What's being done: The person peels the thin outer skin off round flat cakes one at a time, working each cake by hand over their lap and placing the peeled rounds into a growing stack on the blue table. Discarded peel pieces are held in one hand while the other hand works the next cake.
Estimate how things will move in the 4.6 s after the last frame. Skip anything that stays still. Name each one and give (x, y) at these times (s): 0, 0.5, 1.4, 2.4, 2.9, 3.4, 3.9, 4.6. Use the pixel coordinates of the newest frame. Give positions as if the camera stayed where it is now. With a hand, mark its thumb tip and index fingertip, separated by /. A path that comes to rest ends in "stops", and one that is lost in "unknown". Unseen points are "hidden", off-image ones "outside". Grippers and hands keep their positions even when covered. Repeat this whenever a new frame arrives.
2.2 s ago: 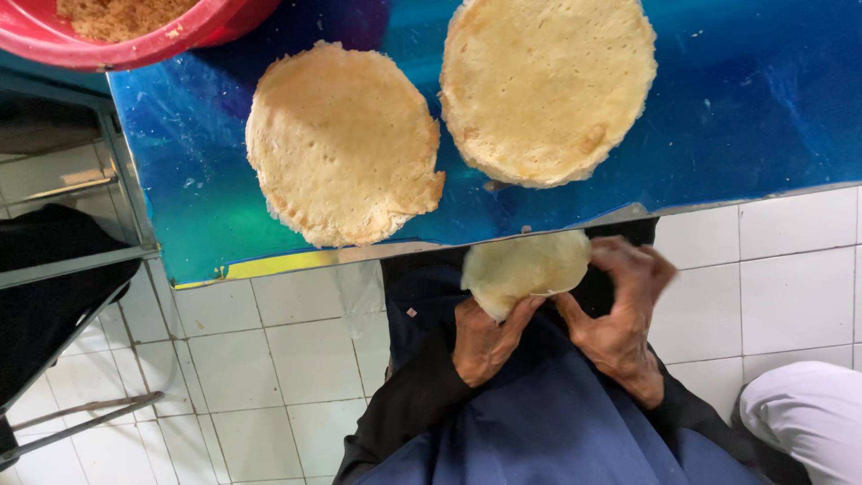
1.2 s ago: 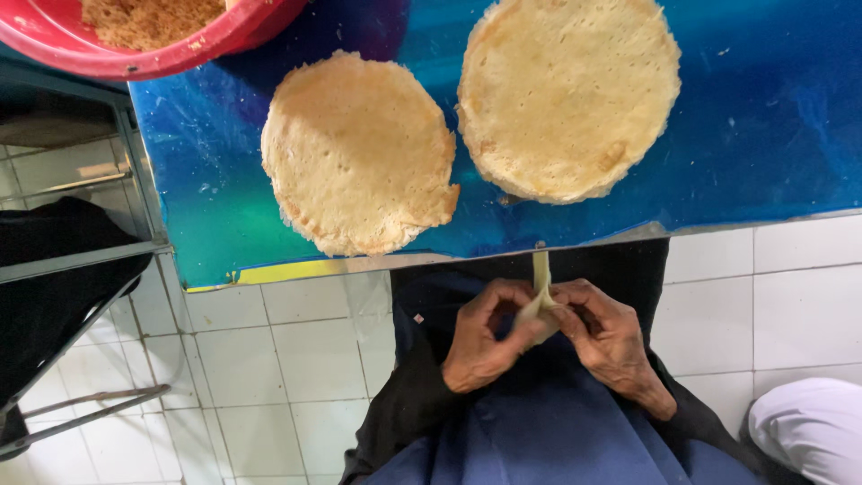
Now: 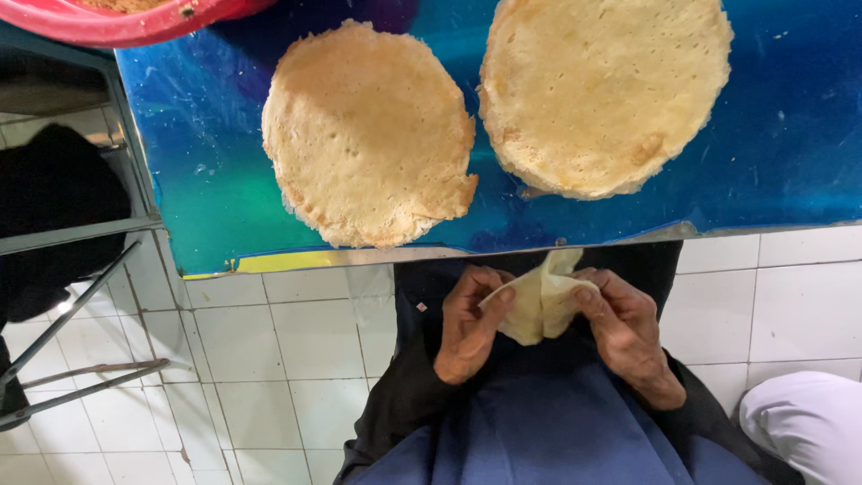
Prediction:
thin pale round wrapper: (525, 304) (493, 291) (490, 287) (495, 265) (497, 255) (512, 315) (520, 284) (502, 282)
thin pale round wrapper: (563, 294) (564, 284) (586, 285) outside (588, 49) (610, 85) stops
left hand: (513, 293)/(505, 288) (466, 280)/(468, 272) (445, 258)/(439, 242) (470, 226)/(469, 224) (467, 222)/(467, 222) (465, 289)/(464, 280) (465, 283)/(426, 264) (482, 292)/(490, 279)
right hand: (581, 291)/(565, 291) (595, 274)/(571, 256) (651, 267)/(633, 259) (648, 84)/(611, 61) (571, 184)/(580, 113) (565, 319)/(544, 279) (560, 306)/(557, 290) (521, 341)/(534, 303)

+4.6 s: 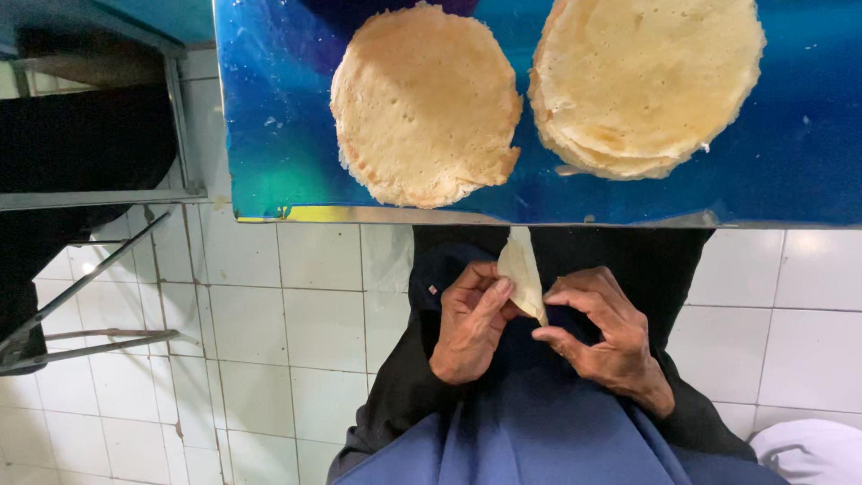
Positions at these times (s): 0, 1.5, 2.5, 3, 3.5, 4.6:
thin pale round wrapper: (521, 275) (537, 287) (527, 276) (534, 280) (522, 270) (531, 276)
left hand: (501, 283)/(510, 273) (539, 316)/(537, 297) (532, 310)/(532, 296) (529, 309)/(530, 295) (527, 304)/(534, 283) (525, 302)/(526, 288)
right hand: (535, 332)/(552, 295) (558, 308)/(560, 297) (542, 310)/(553, 290) (552, 296)/(556, 282) (546, 289)/(548, 280) (543, 291)/(551, 280)

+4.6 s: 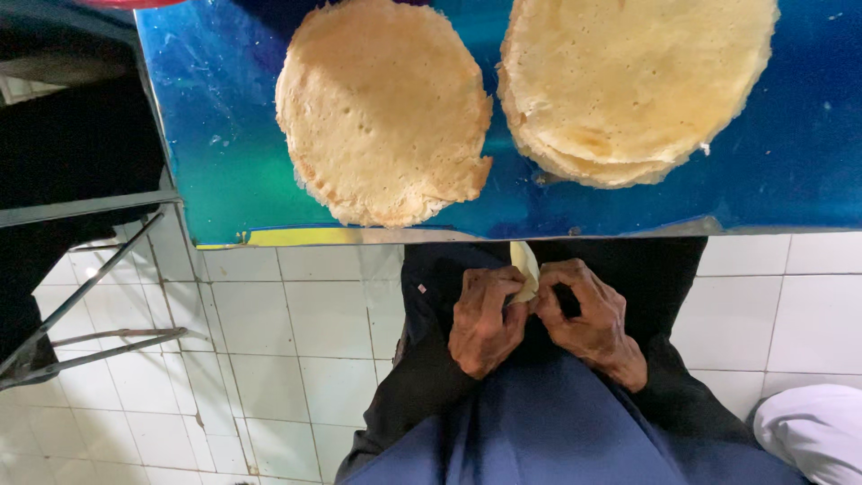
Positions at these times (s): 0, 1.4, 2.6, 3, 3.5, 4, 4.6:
thin pale round wrapper: (524, 269) (530, 274) (524, 279) (521, 294) (525, 284) (528, 279) (532, 286)
left hand: (520, 297)/(519, 284) (526, 297)/(524, 285) (507, 300)/(522, 283) (505, 279)/(498, 273) (512, 281)/(518, 275) (517, 284)/(521, 278) (513, 271)/(510, 254)
right hand: (537, 284)/(545, 274) (546, 281)/(552, 273) (543, 274)/(548, 265) (555, 276)/(552, 267) (547, 281)/(540, 255) (558, 274)/(547, 259) (585, 284)/(560, 267)

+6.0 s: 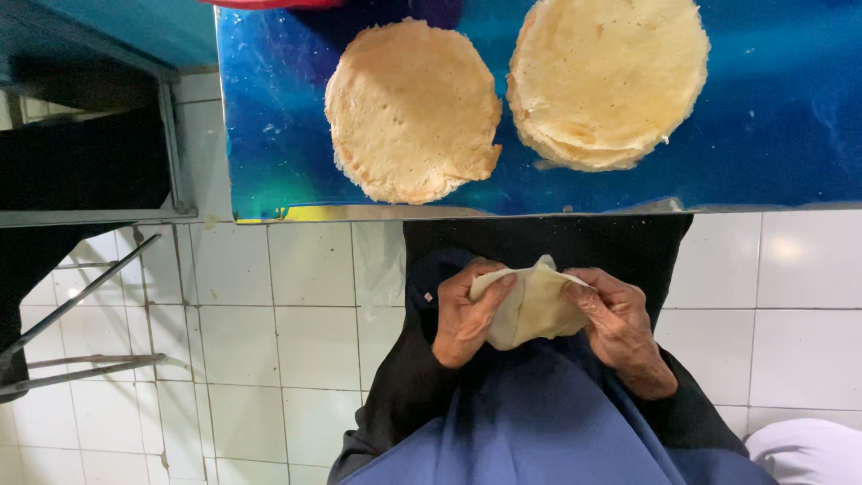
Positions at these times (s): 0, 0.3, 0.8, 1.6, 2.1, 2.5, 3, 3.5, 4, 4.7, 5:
thin pale round wrapper: (519, 306) (490, 278) (484, 267) (471, 243) (476, 240) stops
thin pale round wrapper: (560, 303) (582, 279) (600, 285) (639, 38) (640, 10) (608, 38) (622, 50) (609, 57) (610, 56) (605, 59) (602, 59)
left hand: (514, 278)/(513, 271) (470, 257)/(478, 253) (444, 245)/(456, 236) (442, 210)/(449, 204) (448, 208)/(458, 202) (450, 209)/(459, 204) (452, 211)/(459, 206) (452, 212)/(458, 207) (451, 213)/(458, 210) (452, 215)/(458, 208) (458, 220)/(461, 213)
right hand: (575, 286)/(558, 282) (621, 274)/(602, 259) (659, 275)/(644, 259) outside outside outside (677, 12)/outside (654, 43)/outside (589, 131)/(599, 109) (570, 128)/(581, 113) (590, 139)/(586, 104)

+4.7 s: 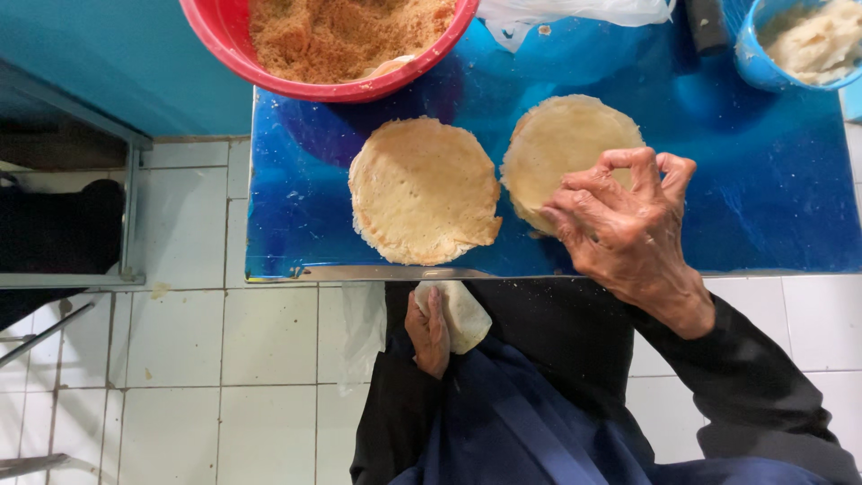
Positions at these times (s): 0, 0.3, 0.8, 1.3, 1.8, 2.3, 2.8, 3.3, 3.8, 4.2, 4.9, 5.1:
thin pale round wrapper: (459, 315) (459, 314) (510, 343) (552, 337) (573, 335) (561, 336) (612, 328) (571, 159) (563, 159) (576, 167) stops
browned round cake of layered wrappers: (424, 190) (424, 190) (424, 190) (424, 190) (424, 190) (424, 190) (424, 190) (424, 190) (424, 190) (419, 183) (453, 313) (475, 316)
left hand: (433, 286)/(437, 279) (438, 290)/(440, 284) (495, 337)/(494, 331) (510, 288)/(526, 284) (546, 337)/(540, 306) (535, 343)/(557, 327) (573, 321)/(588, 309) (532, 153)/(535, 87) (469, 174)/(465, 105) (410, 301)/(407, 272) (412, 324)/(433, 285) (456, 334)/(470, 292)
right hand: (547, 212)/(556, 201) (563, 222)/(559, 195) (576, 177)/(581, 138) (586, 331)/(546, 290) (620, 338)/(607, 329) (569, 378)/(581, 355) (640, 286)/(628, 277) (596, 116)/(602, 115) (593, 146)/(595, 139) (461, 245)/(446, 216) (491, 368)/(494, 350) (520, 332)/(516, 313)

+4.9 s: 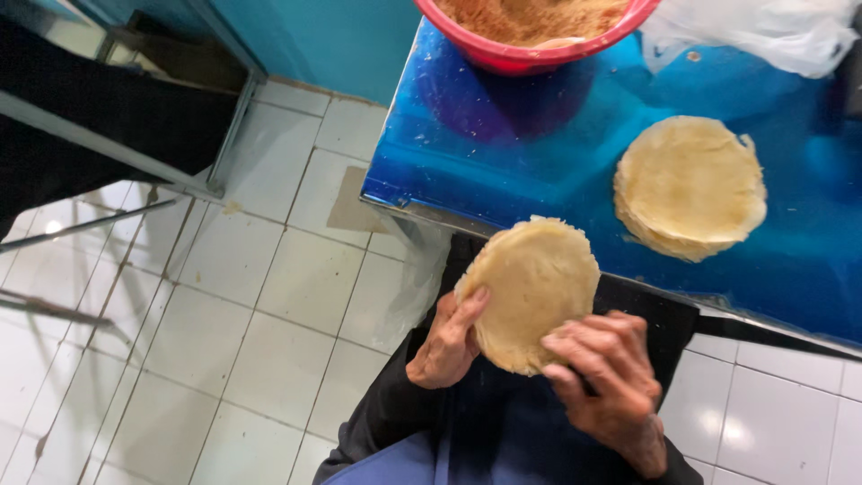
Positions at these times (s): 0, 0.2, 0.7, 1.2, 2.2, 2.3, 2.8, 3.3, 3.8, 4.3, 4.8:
browned round cake of layered wrappers: (529, 294) (549, 303) (582, 306) (608, 358) (604, 363) (600, 365) (599, 352) (580, 360) (591, 360) (551, 354) (518, 344)
thin pale round wrapper: hidden hidden hidden hidden hidden hidden hidden hidden hidden (605, 388) (673, 433)
left hand: (479, 296)/(505, 270) (520, 317)/(543, 284) (542, 354)/(587, 313) (587, 389)/(589, 348) (569, 362)/(580, 361) (564, 359)/(575, 359) (572, 368)/(574, 360) (564, 383)/(551, 351) (564, 372)/(562, 361) (520, 336)/(527, 323) (482, 317)/(488, 304)
right hand: (546, 357)/(557, 340) (584, 334)/(583, 316) (611, 343)/(602, 308) (591, 383)/(590, 366) (608, 380)/(596, 376) (607, 381)/(593, 374) (589, 384)/(587, 372) (596, 387)/(588, 379) (584, 388)/(586, 367) (641, 389)/(633, 378) (709, 428)/(697, 407)

